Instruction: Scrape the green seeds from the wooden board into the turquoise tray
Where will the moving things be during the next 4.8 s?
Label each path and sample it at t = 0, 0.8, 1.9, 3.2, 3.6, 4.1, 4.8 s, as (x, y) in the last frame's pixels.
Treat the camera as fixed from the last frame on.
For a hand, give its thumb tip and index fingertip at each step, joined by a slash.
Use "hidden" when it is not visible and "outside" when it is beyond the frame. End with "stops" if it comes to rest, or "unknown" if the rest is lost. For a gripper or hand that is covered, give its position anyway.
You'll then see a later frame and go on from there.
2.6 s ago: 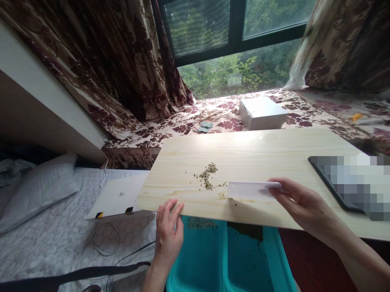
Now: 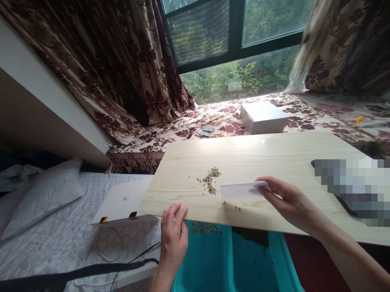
white plastic scraper card: (244, 192) (237, 200) (242, 206) (258, 180) (253, 179) (257, 188) (256, 191)
right hand: (256, 185)/(254, 186) (252, 190)/(247, 190) (258, 195)/(252, 195) (269, 175)/(267, 174) (264, 173)/(262, 172) (272, 180)/(267, 181) (271, 182)/(266, 180)

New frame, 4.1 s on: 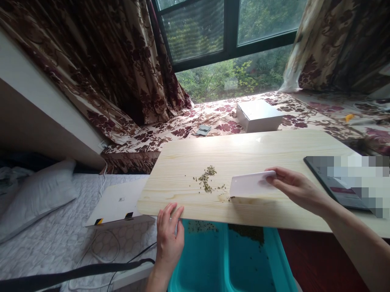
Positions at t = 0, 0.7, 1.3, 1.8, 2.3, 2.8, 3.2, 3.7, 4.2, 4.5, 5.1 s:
white plastic scraper card: (252, 185) (251, 188) (258, 192) (246, 194) (254, 205) (265, 197) (258, 197) (240, 204) (239, 216) (263, 198) (243, 183)
right hand: (266, 178)/(261, 178) (264, 179)/(260, 178) (274, 187)/(269, 184) (260, 185)/(256, 185) (269, 192)/(263, 193) (281, 197)/(276, 193) (272, 196)/(267, 192) (255, 208)/(251, 200) (251, 222)/(247, 211) (278, 201)/(274, 191) (256, 182)/(253, 178)

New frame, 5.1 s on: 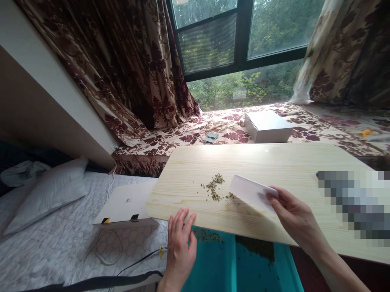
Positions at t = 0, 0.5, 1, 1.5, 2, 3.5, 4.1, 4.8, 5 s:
white plastic scraper card: (253, 194) (254, 191) (252, 197) (254, 197) (265, 199) (256, 208) (257, 196) (247, 196) (248, 198)
right hand: (266, 194)/(263, 190) (266, 191)/(263, 187) (266, 192)/(260, 189) (265, 191)/(262, 191) (278, 195)/(274, 193) (270, 200)/(264, 200) (271, 193)/(266, 192) (259, 191)/(256, 191) (260, 193)/(257, 193)

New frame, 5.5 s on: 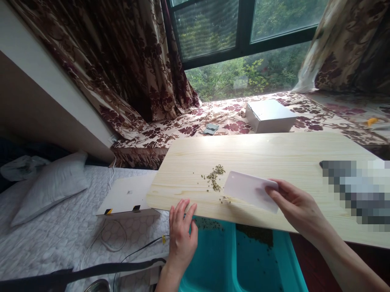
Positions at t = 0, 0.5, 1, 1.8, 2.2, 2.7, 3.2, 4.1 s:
white plastic scraper card: (250, 191) (248, 197) (227, 192) (200, 212) (208, 217) (235, 229) (260, 188) (255, 201)
right hand: (263, 187)/(259, 186) (263, 195)/(259, 192) (241, 188)/(238, 187) (216, 196)/(208, 194) (222, 200)/(213, 199) (248, 207)/(237, 207) (278, 187)/(274, 184) (272, 202)/(267, 199)

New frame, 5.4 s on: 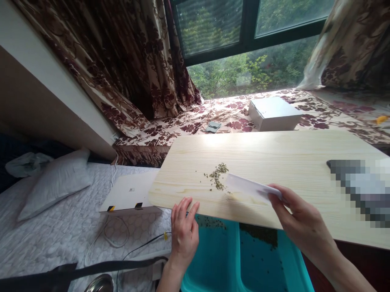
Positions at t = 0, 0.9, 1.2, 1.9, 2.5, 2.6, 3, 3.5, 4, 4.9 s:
white plastic scraper card: (252, 188) (205, 186) (195, 189) (220, 193) (241, 190) (242, 183) (283, 204) (284, 211) (281, 200) (280, 203)
green seeds: (218, 177) (218, 177) (218, 177) (229, 189) (247, 193) stops
left hand: (188, 216)/(199, 203) (188, 215)/(193, 203) (185, 214)/(187, 205) (187, 214)/(194, 204) (190, 214)/(197, 204) (194, 215)/(201, 204) (196, 217)/(206, 205) stops
right hand: (268, 194)/(262, 190) (224, 178)/(217, 177) (195, 174)/(193, 170) (214, 177)/(211, 171) (248, 174)/(243, 176) (255, 173)/(249, 174) (304, 209)/(296, 205) (307, 214)/(297, 209) (302, 204)/(292, 199) (299, 204)/(290, 199)

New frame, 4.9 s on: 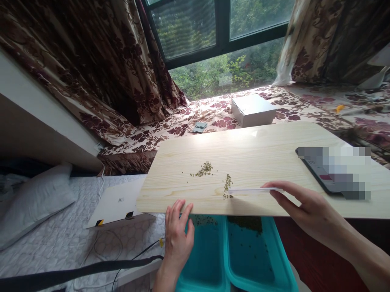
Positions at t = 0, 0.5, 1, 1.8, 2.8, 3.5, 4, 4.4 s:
white plastic scraper card: (255, 191) (257, 190) (258, 192) (250, 188) (260, 190) (259, 192) (262, 191) (239, 191)
right hand: (269, 190)/(263, 187) (274, 189)/(269, 188) (276, 192)/(272, 191) (269, 183)/(263, 181) (278, 185)/(271, 182) (273, 184)/(270, 185) (279, 184)/(273, 182) (252, 182)/(249, 182)

